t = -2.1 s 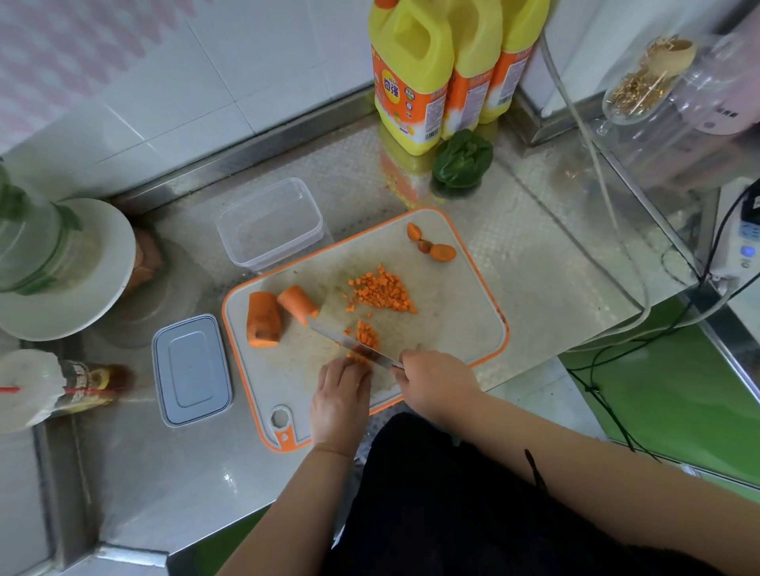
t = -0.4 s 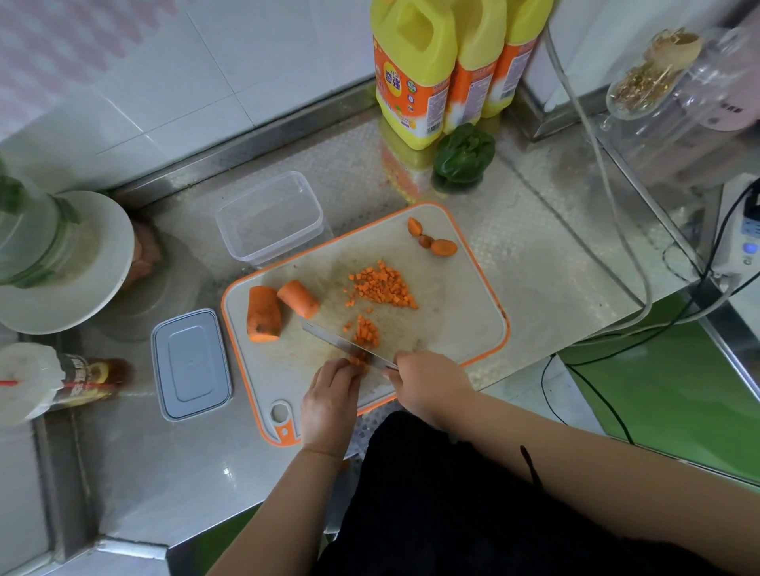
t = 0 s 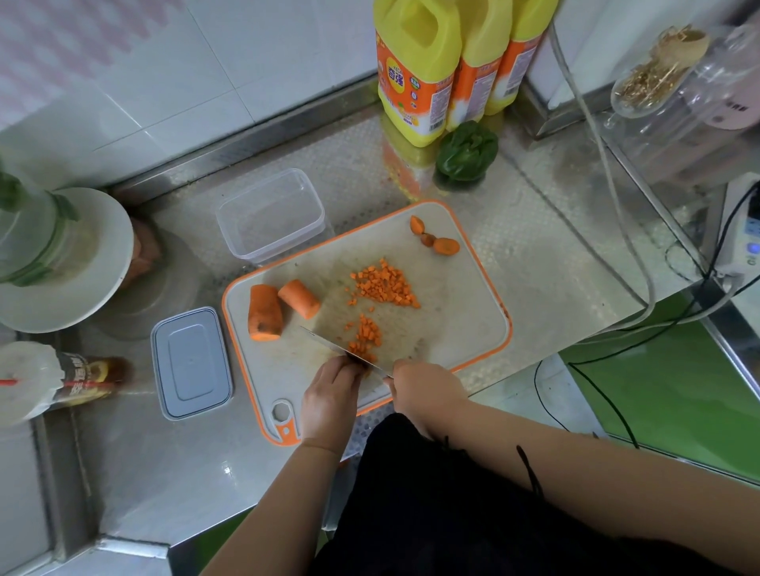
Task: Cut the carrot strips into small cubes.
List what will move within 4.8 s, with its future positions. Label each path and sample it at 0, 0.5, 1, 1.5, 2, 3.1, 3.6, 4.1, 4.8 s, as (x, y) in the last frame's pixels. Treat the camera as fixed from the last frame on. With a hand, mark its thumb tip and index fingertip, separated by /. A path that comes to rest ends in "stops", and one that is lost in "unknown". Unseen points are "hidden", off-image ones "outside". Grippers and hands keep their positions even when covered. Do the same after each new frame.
steel cleaver with black handle: (353, 352) (355, 348) (353, 351) (361, 311) (386, 312) (384, 327) (384, 292) (390, 288) (433, 278)
bunch of chopped carrot pieces: (365, 338) (365, 336) (365, 338) (363, 341) (363, 341) (379, 296) (387, 270) (389, 266) (375, 260)
left hand: (356, 369)/(360, 368) (350, 370)/(350, 369) (351, 368)/(353, 368) (369, 364)/(375, 353) (349, 348)/(349, 326) (310, 370)/(302, 338) (322, 360)/(329, 337) (337, 342)/(325, 311) (434, 283)/(407, 254)
right hand: (388, 375)/(401, 377) (387, 368)/(401, 377) (383, 373)/(395, 377) (385, 337)/(404, 351) (415, 336)/(440, 353) (416, 331)/(445, 335) (413, 304)/(441, 315) (422, 289)/(438, 288) (473, 305)/(480, 278)

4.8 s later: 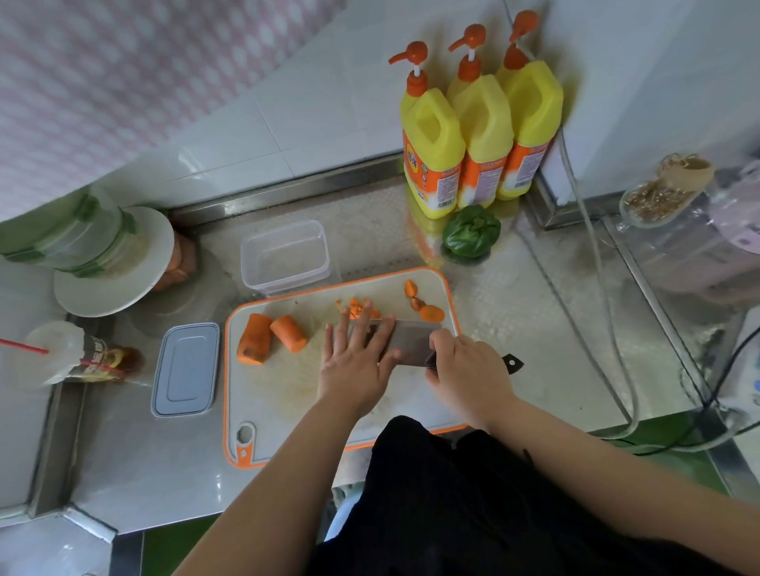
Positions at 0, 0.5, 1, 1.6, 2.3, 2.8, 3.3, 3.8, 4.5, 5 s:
steel cleaver with black handle: (404, 342) (423, 321) (396, 313) (358, 327) (333, 358) (325, 359) (318, 363) (316, 365) (319, 357) (327, 355)
narrower carrot chunk: (289, 333) (289, 333) (289, 333) (296, 335) (318, 374) stops
bunch of chopped carrot pieces: (360, 312) (373, 327) stops
left hand: (398, 347)/(388, 313) (348, 318)/(351, 315) (365, 341)/(351, 355) (306, 350)/(282, 316) (327, 385)/(315, 363) (313, 369)/(314, 369) (316, 374)/(318, 376) (316, 373)/(318, 375) (318, 374)/(317, 374) (314, 372)/(311, 371)
right hand: (439, 376)/(445, 352) (469, 358)/(483, 338) (435, 353)/(452, 332) (394, 367)/(408, 344) (355, 382)/(367, 389) (355, 384)/(363, 385) (343, 385)/(349, 382) (341, 385)/(350, 392) (347, 386)/(355, 394) (352, 381)/(362, 393)

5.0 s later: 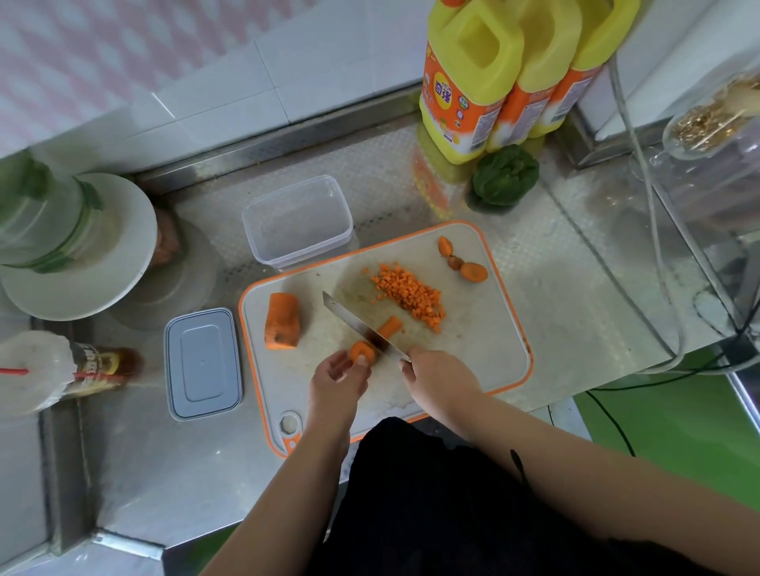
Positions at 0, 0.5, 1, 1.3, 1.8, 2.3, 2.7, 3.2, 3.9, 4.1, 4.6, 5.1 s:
steel cleaver with black handle: (369, 330) (385, 322) (408, 313) (421, 318) (423, 336) (415, 349) (404, 355) (397, 353) (388, 370) (389, 364) (375, 358) (371, 341)
narrower carrot chunk: (362, 354) (362, 349) (348, 363) (341, 371) (341, 371) (341, 371) (352, 370) (380, 373) (384, 378) stops
narrow carrot slice: (389, 328) (389, 328) (389, 328) (392, 325) (407, 354) (412, 355) (410, 352) stops
left hand: (361, 351)/(352, 349) (371, 361)/(357, 339) (380, 362)/(359, 339) (378, 324)/(373, 314) (394, 382)/(406, 367) (393, 372)/(404, 364) (367, 380)/(341, 358) (396, 388)/(375, 371) (380, 372)/(381, 373) stops
right hand: (405, 356)/(414, 365) (420, 354)/(428, 360) (442, 348)/(447, 354) (456, 353)/(459, 358) (460, 359)/(463, 362) (455, 369)/(461, 371) (441, 376)/(451, 389) (433, 371)/(446, 380) (428, 381)/(439, 385) (434, 381)/(444, 390) (431, 384)/(432, 390) (423, 374)/(417, 368)

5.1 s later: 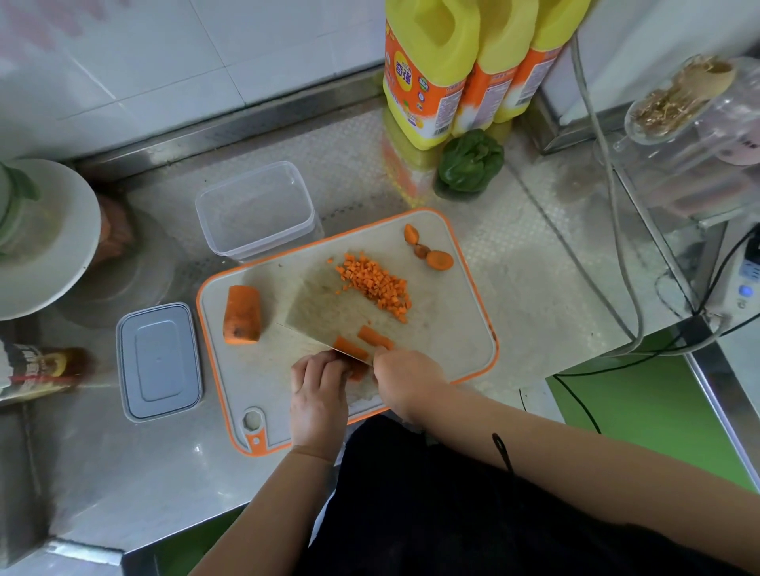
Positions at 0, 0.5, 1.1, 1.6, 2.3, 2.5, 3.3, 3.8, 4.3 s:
steel cleaver with black handle: (335, 333) (354, 313) (392, 300) (390, 309) (354, 341) (354, 342) (348, 358) (337, 338) (342, 344)
left hand: (340, 364)/(345, 365) (341, 355)/(336, 354) (355, 331)/(351, 330) (361, 349)/(364, 344) (346, 371)/(350, 370) stops
right hand: (388, 365)/(383, 359) (392, 345)/(400, 344) (423, 338)/(429, 345) (423, 347)/(431, 358) (390, 372)/(397, 374) (392, 378)/(398, 382) (392, 380)/(397, 386) (388, 377)/(386, 383) (381, 371)/(387, 374)

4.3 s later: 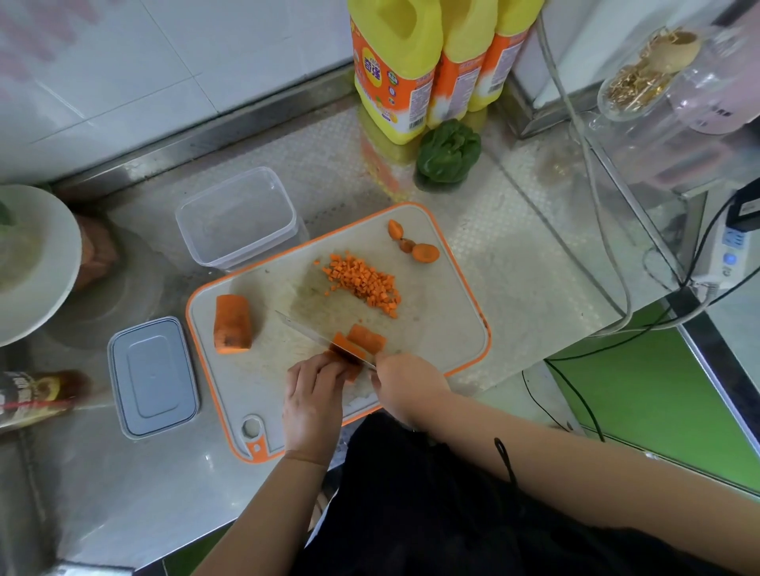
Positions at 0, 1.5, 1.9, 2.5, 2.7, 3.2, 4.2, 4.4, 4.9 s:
steel cleaver with black handle: (335, 344) (338, 350) (333, 360) (329, 346) (329, 339) (337, 345) (328, 348) (330, 345) (335, 346)
right hand: (375, 368)/(382, 371) (384, 374)/(382, 369) (398, 387)/(391, 380) (394, 381)/(381, 378) (389, 379)/(378, 374) (375, 377)/(377, 376) (391, 389)/(378, 382) (385, 387)/(380, 382) (375, 375)/(378, 377)

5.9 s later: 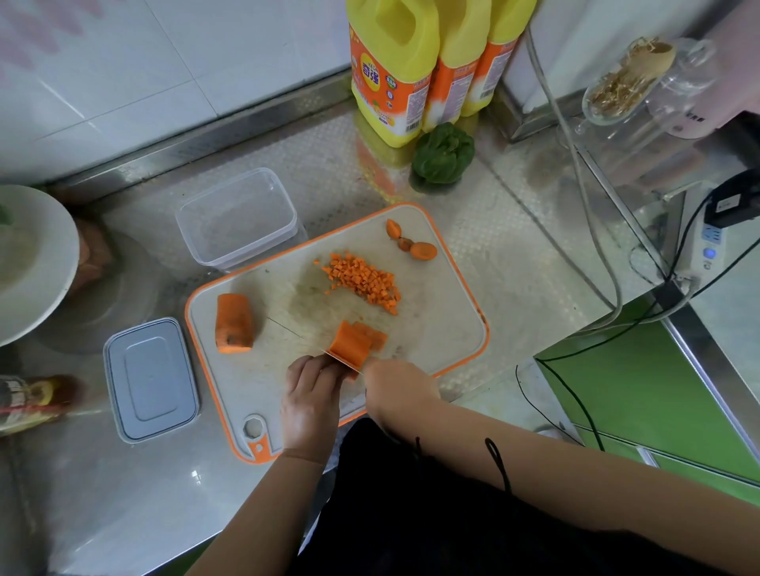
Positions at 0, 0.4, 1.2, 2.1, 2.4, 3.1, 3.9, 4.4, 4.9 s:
steel cleaver with black handle: (328, 350) (332, 348) (345, 335) (330, 358) (326, 353) (333, 349) (335, 361) (328, 356) (327, 350)
left hand: (337, 365)/(344, 364) (333, 366)/(340, 367) (336, 366)/(335, 367) (330, 367)/(335, 365) (331, 365)/(333, 367) (333, 367)/(337, 368) (328, 369)/(331, 367) (329, 367)/(329, 368) (332, 367)/(337, 367)
right hand: (386, 384)/(376, 374) (380, 380)/(371, 365) (381, 370)/(368, 346) (386, 393)/(380, 388) (383, 390)/(377, 386) (373, 387)/(363, 364) (379, 390)/(378, 385) (384, 397)/(377, 390) (377, 391)/(373, 386)

